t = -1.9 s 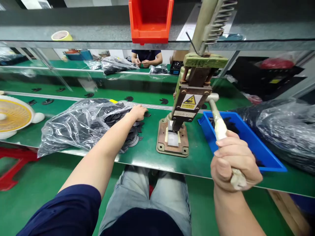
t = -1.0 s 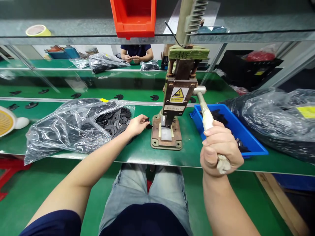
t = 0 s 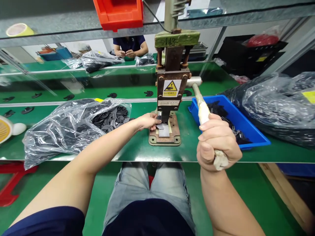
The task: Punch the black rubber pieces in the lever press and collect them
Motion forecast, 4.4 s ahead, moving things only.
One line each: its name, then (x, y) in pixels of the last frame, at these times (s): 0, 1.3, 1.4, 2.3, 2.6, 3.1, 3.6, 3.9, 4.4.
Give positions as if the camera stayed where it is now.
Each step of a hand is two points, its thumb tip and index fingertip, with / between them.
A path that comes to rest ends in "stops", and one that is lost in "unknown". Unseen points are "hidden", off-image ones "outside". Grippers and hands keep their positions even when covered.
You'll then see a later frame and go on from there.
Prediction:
press lever with taped handle: (204, 113) (202, 113) (201, 113) (201, 114) (201, 113) (201, 113) (201, 113) (230, 70) (245, 57)
black crescent rubber piece: hidden (133, 121) (134, 123) (154, 120) (155, 120) (156, 121) (156, 122) (156, 123) (150, 125)
left hand: (164, 123)/(159, 122) (134, 126)/(133, 119) (135, 125)/(134, 120) (158, 120)/(155, 119) (160, 121)/(157, 119) (160, 122)/(155, 121) (161, 123)/(155, 122) (162, 122)/(157, 122) (155, 122)/(148, 124)
right hand: (200, 142)/(204, 147) (199, 142)/(204, 145) (200, 143)/(204, 146) (200, 142)/(204, 146) (200, 143)/(204, 146) (200, 143)/(205, 146) (204, 140)/(207, 144) (255, 56)/(279, 26) (190, 125)/(194, 117)

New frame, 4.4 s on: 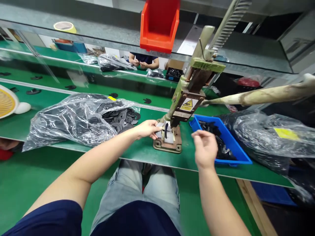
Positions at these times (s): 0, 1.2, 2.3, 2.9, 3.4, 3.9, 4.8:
black crescent rubber piece: (166, 130) (169, 145) (164, 145) (115, 128) hidden hidden hidden
black crescent rubber piece: (160, 129) (165, 151) (162, 152) (116, 134) hidden hidden hidden
small black strip clip: (167, 131) (172, 152) (166, 152) (115, 129) hidden hidden hidden
left hand: (166, 128)/(158, 128) (169, 146)/(160, 152) (161, 150)/(160, 147) (111, 136)/(110, 139) (59, 93)/(58, 94) (116, 129)/(116, 131) (146, 146)/(142, 148)
right hand: (198, 135)/(201, 129) (168, 155)/(168, 150) (168, 154)/(168, 149) (151, 160)/(145, 152) unknown

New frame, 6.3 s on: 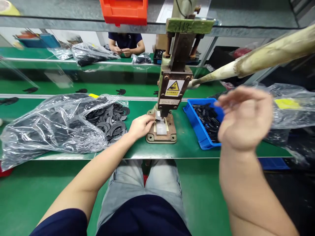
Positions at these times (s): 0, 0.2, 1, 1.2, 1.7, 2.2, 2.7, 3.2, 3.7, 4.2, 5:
press lever with taped handle: (239, 68) (243, 67) (202, 110) stops
black crescent rubber piece: hidden hidden hidden hidden (140, 107) (155, 118) (157, 119) (160, 121) stops
black crescent rubber piece: hidden hidden hidden hidden hidden hidden hidden hidden (123, 115) (136, 113) (145, 118)
left hand: (154, 122)/(155, 121) (155, 122)/(159, 121) (128, 107)/(126, 106) (132, 109)/(125, 105) (143, 112)/(140, 112) (158, 118)/(152, 117) (161, 121)/(156, 118) (150, 116)/(151, 114) (122, 120)/(126, 114) (135, 111)/(134, 106) (147, 115)/(144, 118)
right hand: (246, 103)/(238, 94) outside/(282, 33) (199, 136)/(203, 141) stops

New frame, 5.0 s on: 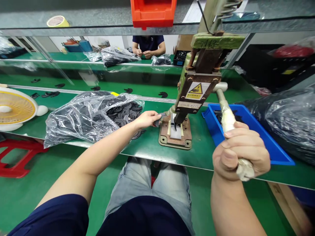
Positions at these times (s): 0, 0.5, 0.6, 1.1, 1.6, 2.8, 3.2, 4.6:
press lever with taped handle: (228, 120) (228, 120) (228, 119) (229, 120) (230, 120) (292, 69) stops
small black strip clip: (176, 125) (176, 125) (176, 125) (176, 125) (176, 125) (179, 146) (179, 147) (189, 152)
black crescent rubber piece: (175, 125) (175, 125) (175, 125) (175, 125) (175, 125) (176, 145) (173, 145) (182, 146)
black crescent rubber piece: (160, 119) (169, 121) (169, 121) (169, 122) (169, 123) (165, 145) (165, 144) (181, 155)
left hand: (163, 117)/(159, 120) (172, 122)/(168, 121) (172, 122)/(167, 122) (173, 123)/(165, 122) (174, 124)/(168, 123) (173, 146)/(163, 145) (172, 143)/(164, 141) (183, 148)/(178, 139)
right hand: (226, 150)/(228, 154) (225, 149)/(228, 154) (226, 149)/(228, 154) (227, 151)/(231, 155) (233, 148)/(235, 153) (170, 148)/(171, 145) (174, 151)/(174, 145) (186, 156)/(186, 151)

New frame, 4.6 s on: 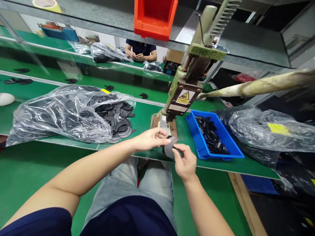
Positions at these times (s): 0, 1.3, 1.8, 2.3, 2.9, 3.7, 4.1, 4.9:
press lever with taped handle: (246, 89) (246, 89) (246, 89) (246, 89) (246, 89) (246, 89) (246, 91) (206, 121)
small black strip clip: hidden hidden hidden hidden (186, 144) (167, 143) (164, 124) (165, 124)
left hand: (172, 142)/(167, 136) (151, 137)/(148, 141) (152, 140)/(148, 142) (152, 141)/(148, 142) (166, 148)/(166, 141) (159, 144)/(161, 143) (159, 125)/(162, 125) (137, 110)/(139, 108)

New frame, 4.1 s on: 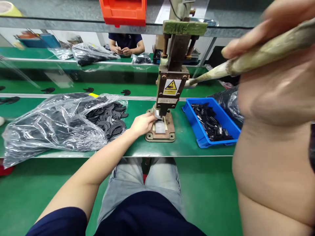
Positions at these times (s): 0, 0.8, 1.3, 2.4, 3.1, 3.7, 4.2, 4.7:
press lever with taped handle: (236, 66) (198, 110) stops
black crescent rubber piece: hidden hidden (123, 109) (156, 118) (159, 120) stops
black crescent rubber piece: hidden hidden hidden hidden hidden hidden (143, 111) (151, 115)
left hand: (154, 121)/(157, 120) (129, 110)/(131, 106) (120, 110)/(123, 107) (160, 119)/(157, 120) (115, 105)/(116, 101) (119, 103)/(120, 101) (142, 115)/(138, 114) (152, 119)/(147, 119)

